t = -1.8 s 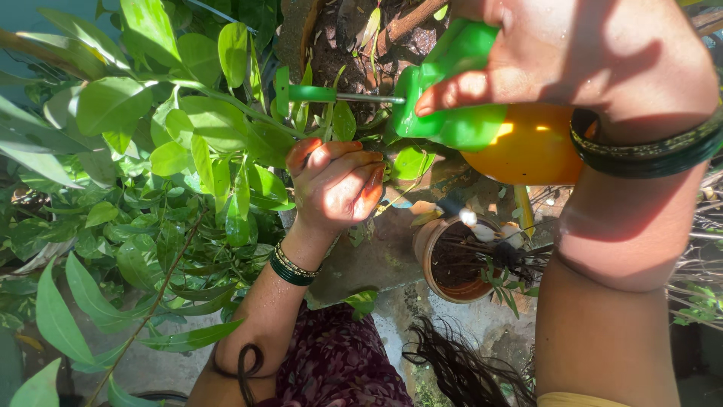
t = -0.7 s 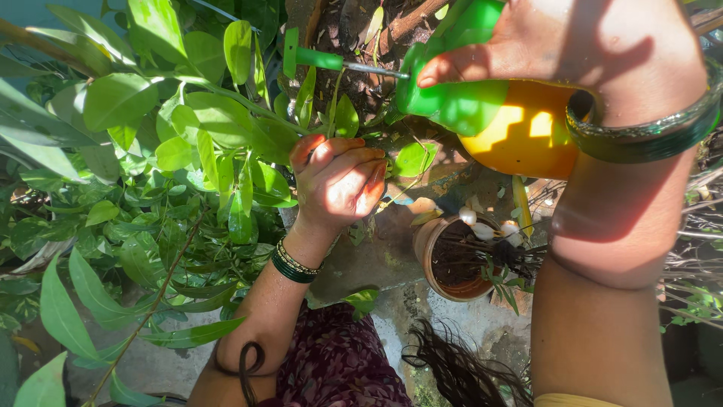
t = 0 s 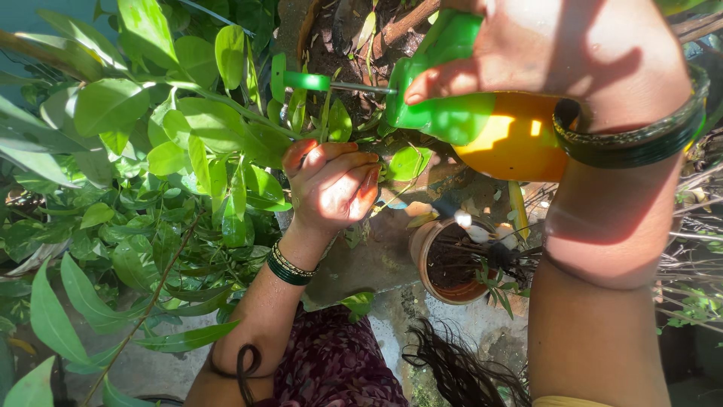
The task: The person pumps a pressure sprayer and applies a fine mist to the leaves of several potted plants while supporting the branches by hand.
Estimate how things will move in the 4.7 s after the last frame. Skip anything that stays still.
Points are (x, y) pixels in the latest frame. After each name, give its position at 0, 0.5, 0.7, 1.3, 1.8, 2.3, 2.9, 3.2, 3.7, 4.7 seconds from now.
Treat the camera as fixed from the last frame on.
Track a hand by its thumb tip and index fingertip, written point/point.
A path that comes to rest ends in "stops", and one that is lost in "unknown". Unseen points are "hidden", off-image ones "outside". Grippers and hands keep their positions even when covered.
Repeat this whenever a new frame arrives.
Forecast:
green and yellow pressure sprayer: (493, 116) (480, 116) (478, 113) (479, 112) (487, 114) (488, 120) (488, 121) (494, 133) (506, 156) (505, 241)
left hand: (372, 168)/(370, 171) (373, 167)/(369, 168) (371, 167)/(370, 168) (368, 163)/(367, 165) (372, 165)/(369, 169) (372, 166)/(372, 167) (384, 168)/(377, 153) (391, 173)/(380, 148) (391, 168)/(360, 118) (473, 273)/(488, 150)
right hand: outside outside/(431, 11) outside/(438, 9) outside/(449, 23) outside/(485, 6) (436, 92)/(485, 57) (428, 122)/(482, 88) (423, 135)/(485, 99) (413, 153)/(467, 119) (538, 276)/(578, 257)

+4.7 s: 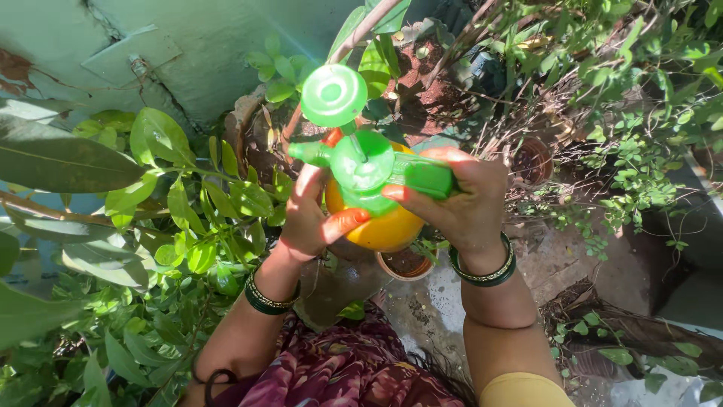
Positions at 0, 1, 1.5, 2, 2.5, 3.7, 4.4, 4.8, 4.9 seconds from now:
green and yellow pressure sprayer: (371, 181) (457, 277) (493, 290) (510, 271) (549, 216) (561, 138) (672, 45) (684, 40) (688, 39)
left hand: (371, 215)/(339, 131) (476, 302)/(454, 232) (514, 318)/(496, 249) (535, 298)/(517, 234) (578, 239)/(544, 175) (591, 154)/(577, 117) (719, 55)/(669, 20) outside outside
right hand: (392, 192)/(411, 170) (487, 293)/(493, 266) (530, 310)/(535, 284) (550, 282)/(554, 265) (588, 226)/(592, 208) (606, 139)/(610, 127) outside outside outside

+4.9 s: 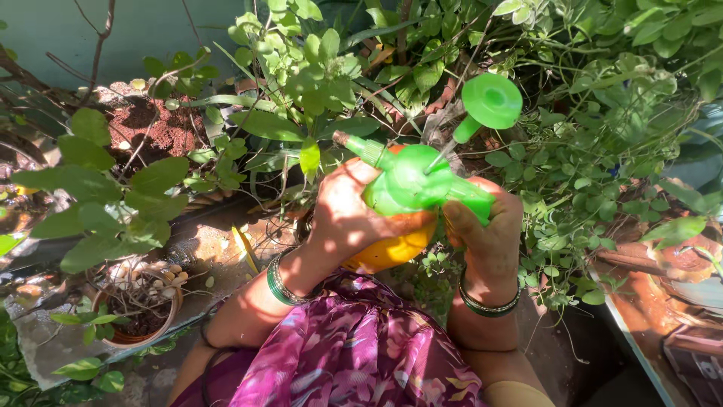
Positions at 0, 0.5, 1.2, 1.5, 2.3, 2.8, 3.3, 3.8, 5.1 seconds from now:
green and yellow pressure sprayer: (401, 201) (405, 200) (418, 171) (417, 164) (446, 174) (435, 243) (426, 241) (431, 244) (433, 230)
left hand: (426, 217)/(408, 163) (420, 223)/(420, 181) (251, 111)/(239, 90) (283, 117)/(250, 86) (291, 136)/(285, 133) (337, 202)/(323, 180) (321, 177)/(325, 175) (319, 168)/(313, 162) (309, 152)/(307, 151)
right hand: (451, 205)/(447, 198) (493, 186)/(431, 219) (481, 180)/(457, 189) (473, 184)/(452, 182) (517, 204)/(487, 192) (503, 260)/(471, 263) (491, 225)/(456, 253) (491, 235)/(484, 277) (488, 222)/(472, 250)

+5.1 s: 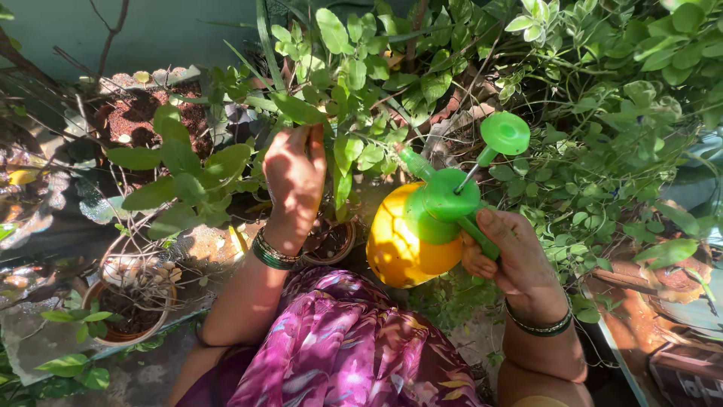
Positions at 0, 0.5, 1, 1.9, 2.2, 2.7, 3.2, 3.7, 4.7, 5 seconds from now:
green and yellow pressure sprayer: (432, 217) (432, 200) (408, 205) (401, 197) (409, 202) (414, 204) (436, 206) (441, 213) (424, 217) (428, 211)
left hand: (315, 130)/(312, 129) (334, 159)/(330, 156) (332, 163)/(334, 148) (350, 167)/(356, 150) (353, 176)/(357, 166) (346, 182)/(350, 171) (340, 181)/(340, 171) (345, 183)/(351, 171) (326, 163)/(332, 157) (341, 180)/(338, 172)
right hand: (487, 212)/(469, 240) (503, 196)/(470, 221) (472, 208)/(440, 230) (451, 205)/(431, 224) (469, 210)/(443, 228) (485, 215)/(456, 233) (517, 216)/(479, 233) (521, 223)/(484, 241) (504, 228)/(472, 247) (504, 219)/(471, 237)

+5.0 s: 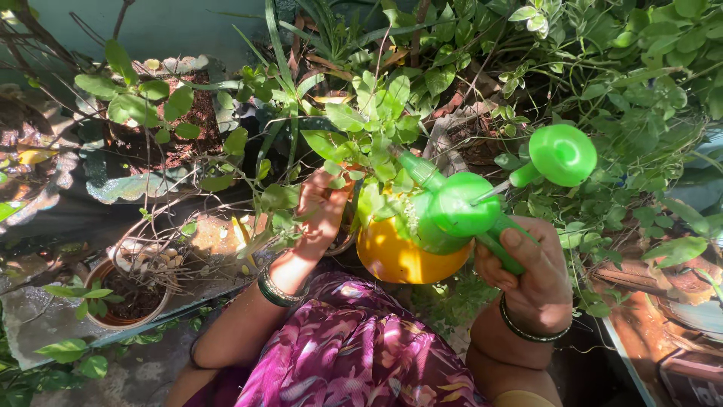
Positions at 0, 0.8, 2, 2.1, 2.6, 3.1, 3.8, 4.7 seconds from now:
green and yellow pressure sprayer: (436, 223) (433, 208) (425, 204) (427, 205) (415, 206) (429, 197) (423, 205) (435, 203)
left hand: (345, 189)/(343, 180) (358, 188)/(365, 178) (336, 173)/(336, 175) (330, 173)/(331, 174) (328, 169)/(332, 174) (336, 177)/(336, 177) (331, 160)/(336, 156) (333, 173)/(327, 176)
right hand: (514, 232)/(479, 249) (508, 209)/(481, 231) (499, 192)/(475, 227) (500, 194)/(477, 229) (486, 212)/(454, 236) (510, 197)/(471, 224) (504, 198)/(468, 227) (509, 197)/(477, 221)

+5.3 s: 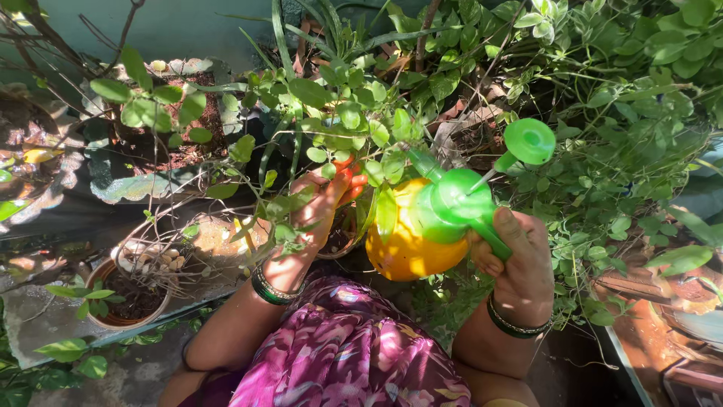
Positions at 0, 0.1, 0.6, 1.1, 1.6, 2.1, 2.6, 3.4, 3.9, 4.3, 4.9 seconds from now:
green and yellow pressure sprayer: (436, 215) (441, 211) (430, 213) (421, 204) (413, 201) (401, 210) (407, 206) (404, 210) (406, 212) (414, 207) (412, 211)
left hand: (340, 179)/(340, 175) (341, 177)/(344, 175) (325, 173)/(333, 162) (348, 161)/(355, 150) (350, 164)/(355, 148) (347, 168)/(349, 151) (350, 167)/(344, 159) (356, 169)/(353, 155) (353, 162)/(349, 147) (351, 162)/(344, 150) (352, 166)/(347, 156)
right hand: (509, 210)/(475, 236) (514, 206)/(480, 232) (506, 207)/(474, 233) (484, 197)/(458, 225) (471, 197)/(454, 222) (450, 206)/(438, 231) (463, 200)/(448, 227) (457, 203)/(444, 229) (459, 206)/(446, 230) (469, 202)/(454, 227) (470, 206)/(450, 233)

